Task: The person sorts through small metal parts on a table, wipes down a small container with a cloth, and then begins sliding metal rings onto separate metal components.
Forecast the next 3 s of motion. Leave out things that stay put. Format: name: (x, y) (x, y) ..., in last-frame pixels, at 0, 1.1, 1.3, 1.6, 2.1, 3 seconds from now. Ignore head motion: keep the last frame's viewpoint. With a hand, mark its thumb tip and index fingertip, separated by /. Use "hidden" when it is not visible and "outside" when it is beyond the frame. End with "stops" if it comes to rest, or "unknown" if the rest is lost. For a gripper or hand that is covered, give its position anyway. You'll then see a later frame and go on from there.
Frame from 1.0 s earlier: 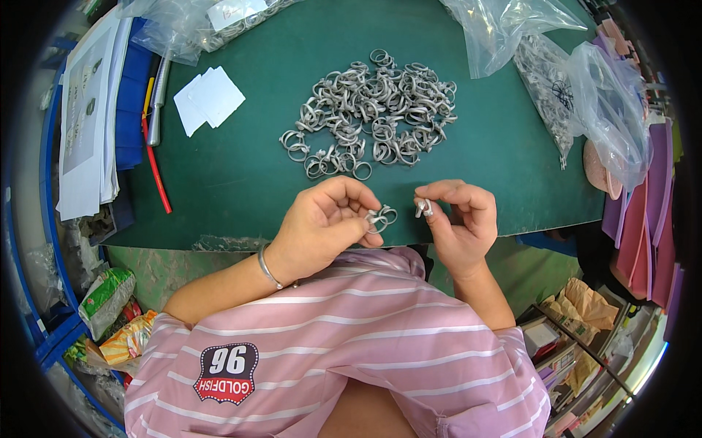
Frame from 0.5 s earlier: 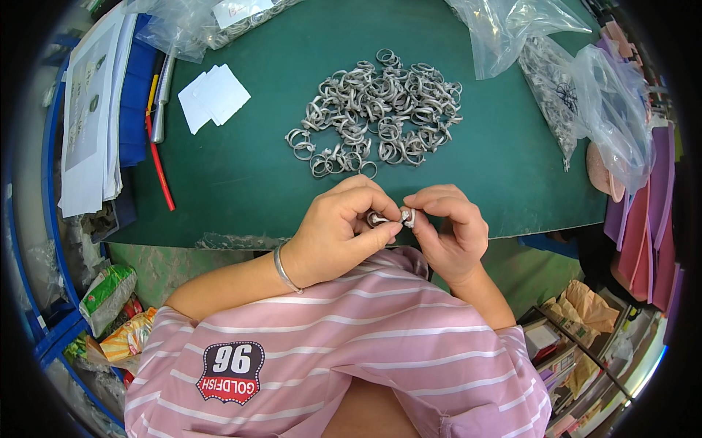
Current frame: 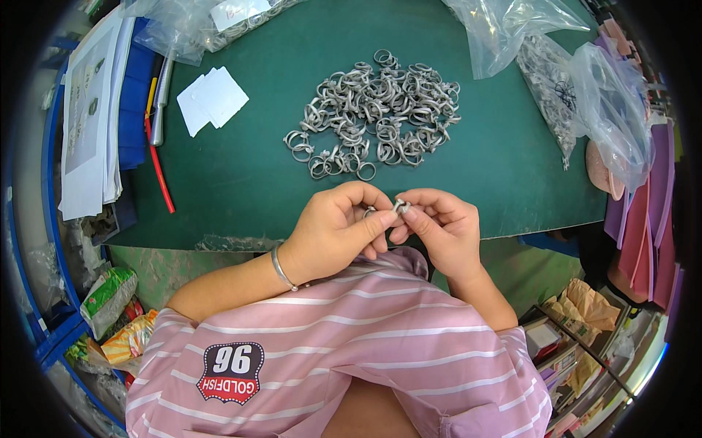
silver metal ring: (369, 212) (363, 209) (356, 207) (363, 207) (375, 203) (240, 166)
small bunch of metal rings: (430, 136) (430, 136) (436, 142) (445, 145) (450, 156) (420, 184)
left hand: (389, 214)/(388, 214) (383, 210)/(381, 214) (378, 209)/(378, 211) (382, 210)/(381, 212) (367, 196)/(382, 168) (237, 163)/(234, 154)
right hand: (408, 211)/(398, 198) (441, 162)/(438, 149) (447, 158)/(451, 148) (451, 161)/(456, 152) (465, 158)/(465, 152) (434, 179)/(425, 170)

